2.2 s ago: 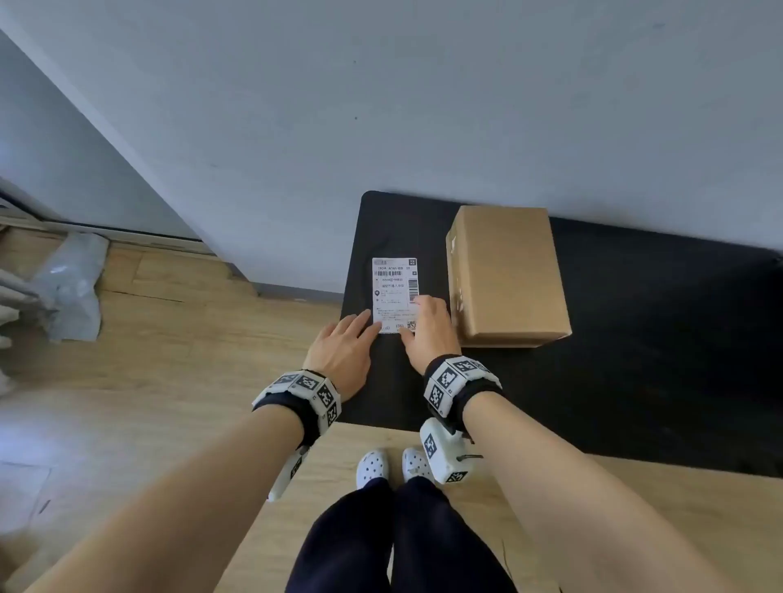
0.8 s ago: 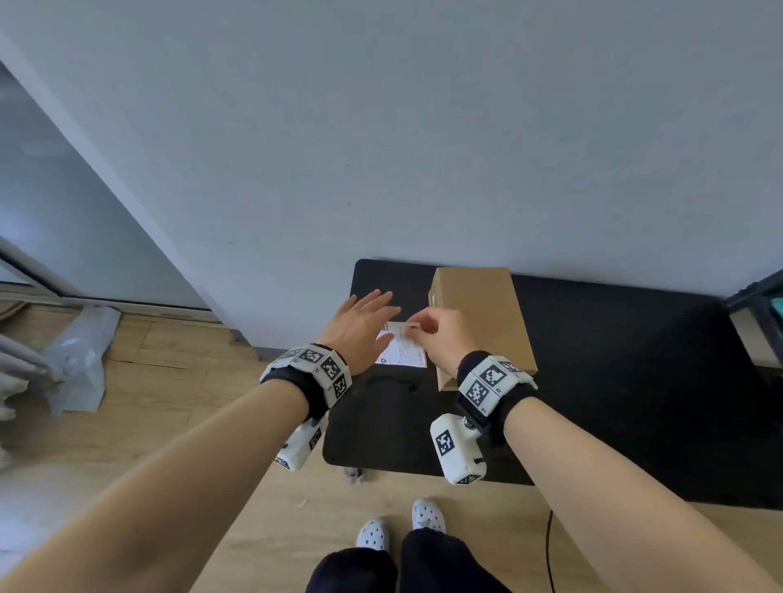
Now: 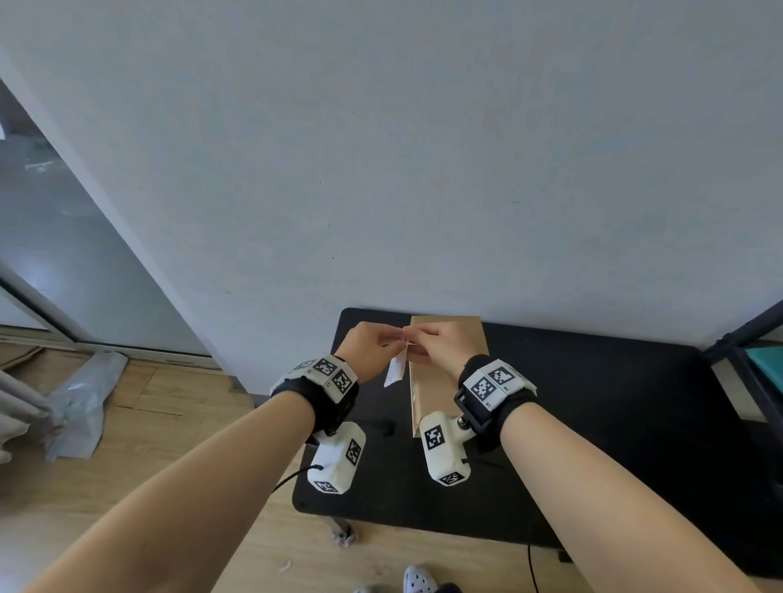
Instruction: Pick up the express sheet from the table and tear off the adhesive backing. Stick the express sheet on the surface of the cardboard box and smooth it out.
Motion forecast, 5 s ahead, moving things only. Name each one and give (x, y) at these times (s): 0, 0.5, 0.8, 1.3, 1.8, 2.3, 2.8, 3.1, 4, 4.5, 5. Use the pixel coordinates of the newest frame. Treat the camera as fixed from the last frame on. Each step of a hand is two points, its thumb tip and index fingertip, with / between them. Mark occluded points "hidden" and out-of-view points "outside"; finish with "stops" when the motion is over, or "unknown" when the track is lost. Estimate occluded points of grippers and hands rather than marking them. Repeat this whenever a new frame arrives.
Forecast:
printed express label: (396, 364) (399, 359) (393, 360) (380, 354) (361, 340) (351, 329) (324, 339) (302, 360) (343, 359) (386, 335) (428, 312)
white backing paper: hidden hidden hidden (392, 351) (411, 356) (435, 360) (377, 384) (354, 414) (347, 412) stops
left hand: (401, 342)/(410, 336) (404, 331)/(405, 332) (401, 331)/(400, 332) (376, 337)/(379, 341) (336, 326)/(336, 327) (313, 313)/(313, 313) (296, 324)/(298, 326) (280, 345)/(283, 347) (334, 348)/(336, 353) (381, 362)/(378, 360) (389, 338)/(386, 349)
right hand: (405, 331)/(399, 333) (405, 326)/(396, 333) (403, 327)/(394, 331) (405, 341)/(398, 343) (439, 352)/(436, 354) (479, 369)/(472, 369) (408, 377)/(407, 374) (378, 418)/(374, 416) (385, 362)/(383, 376) (396, 350)/(402, 350) (450, 326)/(450, 325)

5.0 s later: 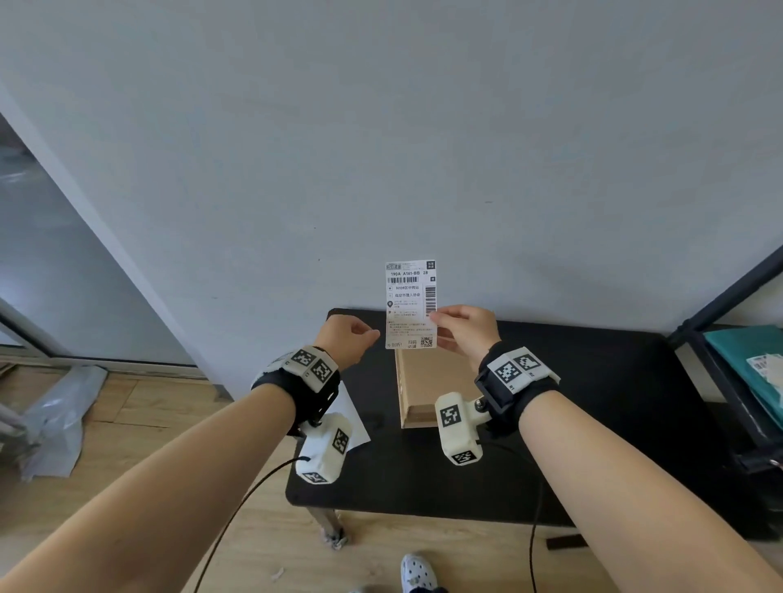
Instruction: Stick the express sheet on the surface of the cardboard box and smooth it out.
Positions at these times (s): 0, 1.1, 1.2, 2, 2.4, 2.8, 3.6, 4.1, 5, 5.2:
printed express label: (411, 304) (436, 343) (436, 345) (434, 354) (433, 356) (435, 355) (433, 357) (436, 354) stops
left hand: (374, 331)/(372, 341) (423, 356)/(421, 360) (423, 359)/(421, 361) (420, 361)/(399, 357) (422, 363)/(400, 355) (417, 369)/(401, 356) (423, 405)/(401, 340) (424, 406)/(402, 340) (431, 395)/(405, 338) (429, 395)/(403, 337)
right hand: (431, 317)/(431, 316) (453, 351)/(458, 351) (451, 355)/(456, 353) (450, 358)/(462, 350) (451, 358)/(461, 351) (455, 350)/(464, 345) (418, 351)/(420, 325) (423, 383)/(414, 354) (465, 401)/(457, 371) (457, 373)/(452, 347)

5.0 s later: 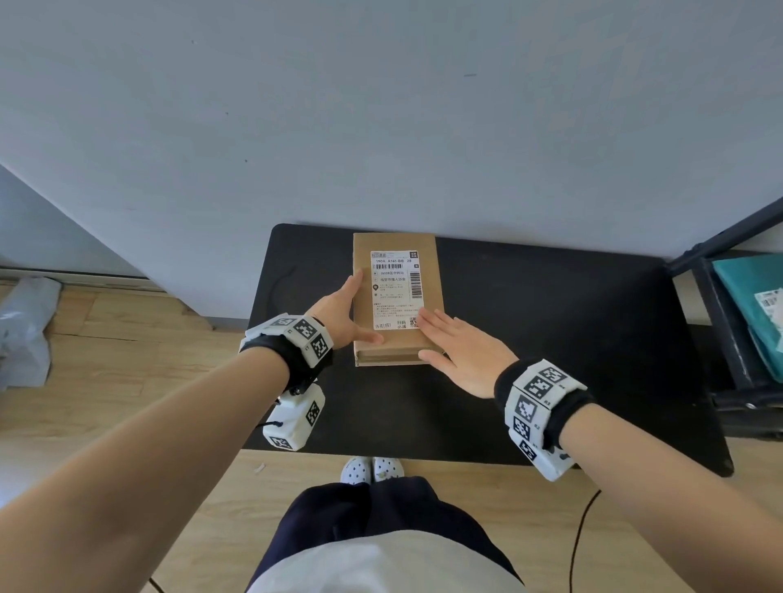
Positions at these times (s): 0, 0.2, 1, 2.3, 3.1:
left hand: (382, 340)/(357, 269) (381, 340)/(355, 268) (381, 341)/(359, 265) (378, 309)/(365, 281) (393, 347)/(399, 304)
right hand: (420, 350)/(416, 311) (415, 315)/(414, 281) (380, 292)/(373, 265) (420, 315)/(437, 284) (399, 348)/(404, 307)

